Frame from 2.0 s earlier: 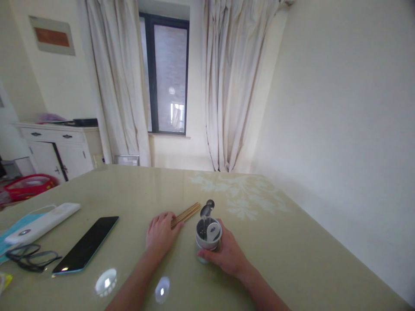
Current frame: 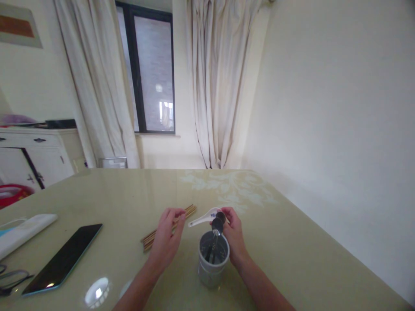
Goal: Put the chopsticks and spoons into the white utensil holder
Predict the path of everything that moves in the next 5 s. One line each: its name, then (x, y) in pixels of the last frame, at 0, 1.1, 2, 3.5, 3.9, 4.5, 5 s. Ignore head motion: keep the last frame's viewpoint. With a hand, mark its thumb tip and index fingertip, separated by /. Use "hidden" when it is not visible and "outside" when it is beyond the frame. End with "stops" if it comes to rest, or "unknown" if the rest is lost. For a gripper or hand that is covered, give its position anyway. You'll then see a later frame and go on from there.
white ceramic spoon: (206, 217) (157, 216) stops
metal spoon with oval bowl: (215, 237) (213, 237) (199, 223) (159, 218) (157, 221) stops
metal spoon with round bowl: (217, 232) (217, 232) (217, 232) (217, 232) (219, 242) (228, 219) (202, 225)
left hand: (185, 215)/(187, 215) (148, 215)/(148, 219) (189, 227)/(195, 226) (154, 218)/(156, 221) (153, 220)/(155, 221) (160, 212)/(162, 212) (193, 228)/(196, 229)
right hand: (217, 210)/(219, 214) (216, 218)/(218, 224) (209, 215)/(210, 219) (250, 206)/(227, 211) (225, 215)/(225, 225) (249, 199)/(250, 200) (215, 211)/(216, 213)

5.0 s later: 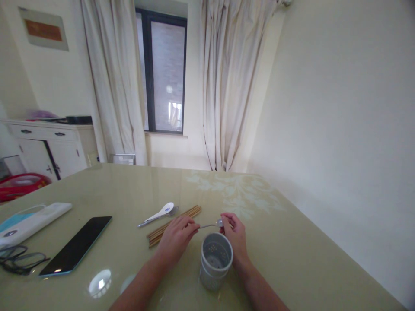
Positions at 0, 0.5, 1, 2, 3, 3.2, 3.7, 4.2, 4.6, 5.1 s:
white utensil holder: (215, 262) (215, 262) (215, 262) (215, 262) (215, 262) (215, 262) (209, 237) stops
metal spoon with round bowl: (207, 226) (182, 213) (175, 215) (170, 215) (170, 219) stops
left hand: (197, 228)/(200, 229) (176, 217)/(180, 217) (168, 217)/(170, 219) (160, 216)/(162, 215) (195, 221)/(201, 222) (200, 238)/(209, 225) (209, 261)/(211, 230) (178, 226)/(182, 224) (177, 226)/(178, 228) (181, 226)/(182, 230)
right hand: (220, 212)/(221, 216) (218, 213)/(217, 218) (219, 214)/(218, 220) (219, 214)/(217, 221) (226, 210)/(219, 216) (236, 206)/(222, 214) (225, 224)/(211, 216) (206, 253)/(209, 214) (206, 256)/(209, 216) (205, 253)/(208, 217)

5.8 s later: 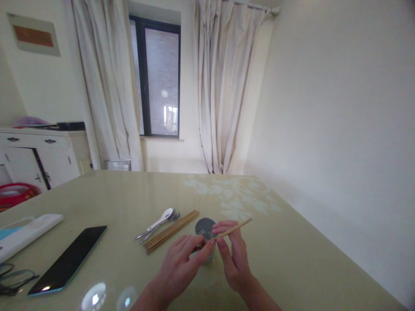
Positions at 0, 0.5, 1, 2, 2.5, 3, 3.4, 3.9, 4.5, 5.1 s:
wooden chopstick: (224, 233) (231, 215) (220, 215) (215, 212) hidden hidden hidden hidden hidden hidden
wooden chopstick: hidden hidden hidden (243, 212) (218, 212) (218, 212) hidden hidden hidden hidden
wooden chopstick: hidden hidden hidden hidden hidden (231, 221) (228, 216) (220, 214) stops
wooden chopstick: hidden hidden hidden hidden hidden hidden hidden hidden (221, 218) (231, 210)
left hand: (206, 251)/(214, 243) (173, 227)/(175, 227) (176, 231)/(175, 235) (175, 222)/(177, 225) (174, 228)/(175, 232) (196, 241)/(201, 230) (175, 226)/(179, 223) (170, 228)/(171, 231) (199, 237)/(201, 234) (199, 230)/(200, 219)
right hand: (219, 240)/(213, 232) (236, 210)/(233, 214) (219, 219)/(215, 215) (249, 209)/(241, 209) (226, 214)/(223, 210) (234, 221)/(225, 222) (232, 212)/(227, 210) (223, 217)/(221, 215) (218, 230)/(211, 226) (232, 211)/(229, 214)

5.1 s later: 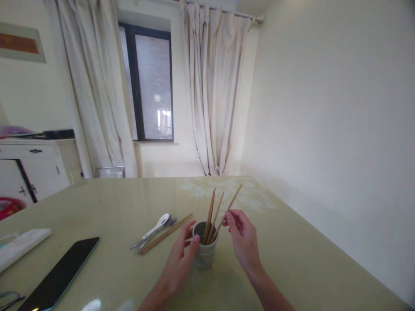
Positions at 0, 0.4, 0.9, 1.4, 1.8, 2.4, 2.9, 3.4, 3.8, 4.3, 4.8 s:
wooden chopstick: hidden hidden hidden (180, 217) (226, 226) (226, 218) (222, 219) stops
wooden chopstick: hidden hidden hidden (170, 235) (170, 235) (170, 235) (170, 235) (173, 225) (175, 225) (176, 222) (195, 219)
left hand: (196, 233)/(196, 222) (184, 229)/(189, 230) (168, 236)/(167, 239) (174, 226)/(175, 227) (186, 243)/(189, 233) (163, 235)/(162, 237) (164, 236)/(164, 238) (165, 232)/(165, 237) (166, 232)/(166, 236) (168, 230)/(169, 233) (182, 232)/(187, 225)
right hand: (228, 212)/(225, 215) (216, 219)/(214, 225) (220, 217)/(216, 223) (226, 220)/(219, 222) (237, 222)/(225, 222) (229, 213)/(221, 207) (222, 217)/(217, 212) (223, 219)/(220, 213) (221, 218)/(220, 219) (220, 217)/(220, 219) (228, 217)/(231, 213)

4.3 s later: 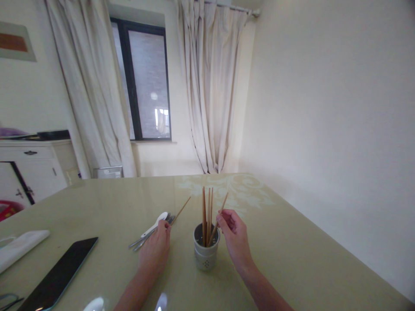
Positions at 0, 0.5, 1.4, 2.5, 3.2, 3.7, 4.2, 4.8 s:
white utensil holder: (206, 247) (206, 247) (206, 247) (207, 255) stops
white ceramic spoon: (158, 223) (158, 223) (158, 223) (158, 223) (158, 223) (158, 222) (156, 209) (221, 221)
wooden chopstick: (173, 219) (191, 216) (228, 216) hidden hidden hidden hidden hidden
left hand: (167, 228)/(168, 231) (180, 230)/(185, 222) (204, 241)/(204, 229) (207, 256)/(210, 237) (206, 253)/(209, 232) (151, 226)/(148, 228) (146, 217)/(147, 217) (171, 221)/(172, 220)
right hand: (218, 214)/(218, 216) (225, 213)/(229, 209) (229, 208)/(225, 200) (205, 224)/(213, 231) (207, 221)/(208, 228) (216, 215)/(210, 225) (236, 213)/(236, 206) (234, 215)/(229, 213)

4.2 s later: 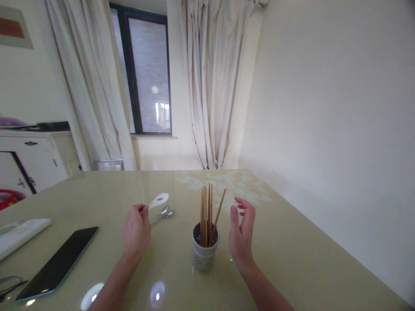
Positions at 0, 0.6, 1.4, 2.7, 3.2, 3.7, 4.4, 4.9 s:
white utensil holder: (205, 248) (205, 248) (205, 248) (205, 248) (205, 248) (205, 248) (205, 248) (203, 231)
white ceramic spoon: (156, 202) (219, 214) (200, 236) (206, 237) (206, 237) (206, 237) (206, 237) (204, 223)
metal spoon with oval bowl: (160, 216) (160, 216) (161, 207) (215, 229) (215, 230) (215, 230) (215, 230) (212, 214)
metal spoon with round bowl: (163, 218) (163, 218) (163, 218) (163, 218) (166, 205) (178, 213) (195, 219) (196, 208)
left hand: (146, 209)/(147, 209) (170, 214)/(171, 212) (156, 214)/(159, 215) (172, 216)/(175, 213) (164, 210)/(165, 210) (177, 213)/(179, 211) (196, 227)/(202, 215) (202, 250)/(203, 226)
right hand: (234, 208)/(234, 201) (232, 210)/(227, 207) (209, 226)/(202, 225) (220, 213)/(218, 213) (235, 207)/(218, 214) (225, 208)/(213, 224) (229, 213)/(210, 220) (196, 243)/(203, 214)

